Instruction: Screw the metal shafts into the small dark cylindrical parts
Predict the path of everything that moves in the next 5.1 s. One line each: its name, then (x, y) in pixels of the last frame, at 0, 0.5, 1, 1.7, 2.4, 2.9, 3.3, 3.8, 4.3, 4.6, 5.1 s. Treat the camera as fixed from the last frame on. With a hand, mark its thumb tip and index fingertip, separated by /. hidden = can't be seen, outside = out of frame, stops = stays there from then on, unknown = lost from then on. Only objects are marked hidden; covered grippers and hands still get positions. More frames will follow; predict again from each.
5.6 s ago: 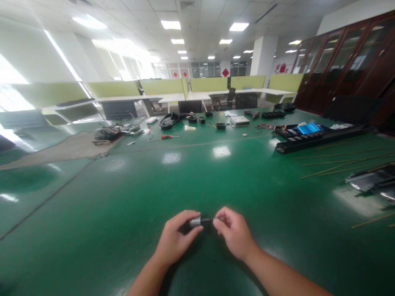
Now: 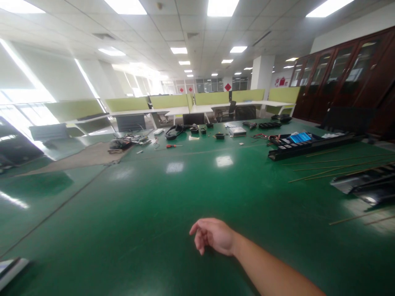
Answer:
silver metal cylinder with dark shaft: hidden hidden (144, 221) (194, 214) (199, 220) stops
right hand: (198, 221)/(192, 234) (197, 223)/(192, 234) (208, 217)/(209, 208) (210, 226)/(209, 206) (206, 228)/(202, 219) (204, 227)/(204, 225) stops

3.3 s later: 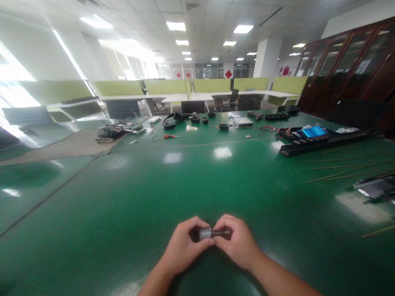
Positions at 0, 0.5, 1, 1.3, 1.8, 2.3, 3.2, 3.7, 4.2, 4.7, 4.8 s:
right hand: (214, 238)/(215, 236) (214, 239)/(214, 236) (214, 240)/(214, 237) (215, 239)/(215, 237) (216, 238)/(216, 237) (216, 236)/(216, 236) (216, 233)/(215, 233) stops

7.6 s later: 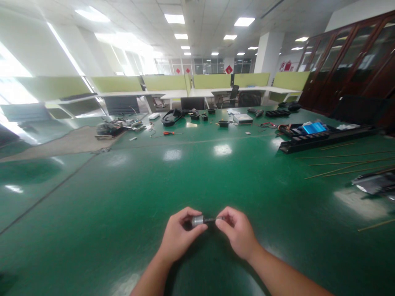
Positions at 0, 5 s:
left hand: (206, 225)/(201, 218) (137, 255)/(127, 235)
right hand: (217, 220)/(219, 225) (207, 247)/(203, 246)

